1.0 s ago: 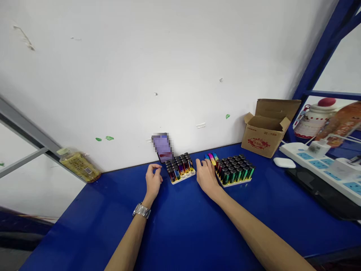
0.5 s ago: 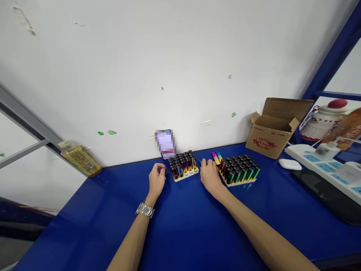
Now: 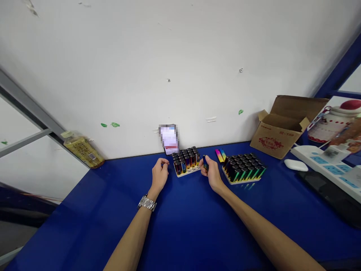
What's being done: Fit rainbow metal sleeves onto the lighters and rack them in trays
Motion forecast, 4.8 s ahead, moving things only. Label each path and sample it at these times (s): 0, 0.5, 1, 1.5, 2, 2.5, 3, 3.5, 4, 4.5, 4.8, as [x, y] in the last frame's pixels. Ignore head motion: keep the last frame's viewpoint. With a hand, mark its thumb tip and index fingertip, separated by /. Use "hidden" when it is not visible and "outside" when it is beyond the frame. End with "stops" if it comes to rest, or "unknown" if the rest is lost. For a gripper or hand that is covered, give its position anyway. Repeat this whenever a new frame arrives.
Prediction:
dark blue rainbow-sleeved lighter: [205, 163] [205, 168] [204, 168] [203, 168] [192, 165] [191, 166] stops
right hand: [205, 156]/[203, 166] [204, 161]/[204, 171] [204, 160]/[204, 171] [202, 158]/[201, 173] [192, 166]/[189, 163] [192, 166]/[187, 164] [193, 165]/[189, 163] [193, 164]/[189, 162] [197, 163]/[193, 156] [210, 166]/[206, 160] [210, 166]/[206, 159]

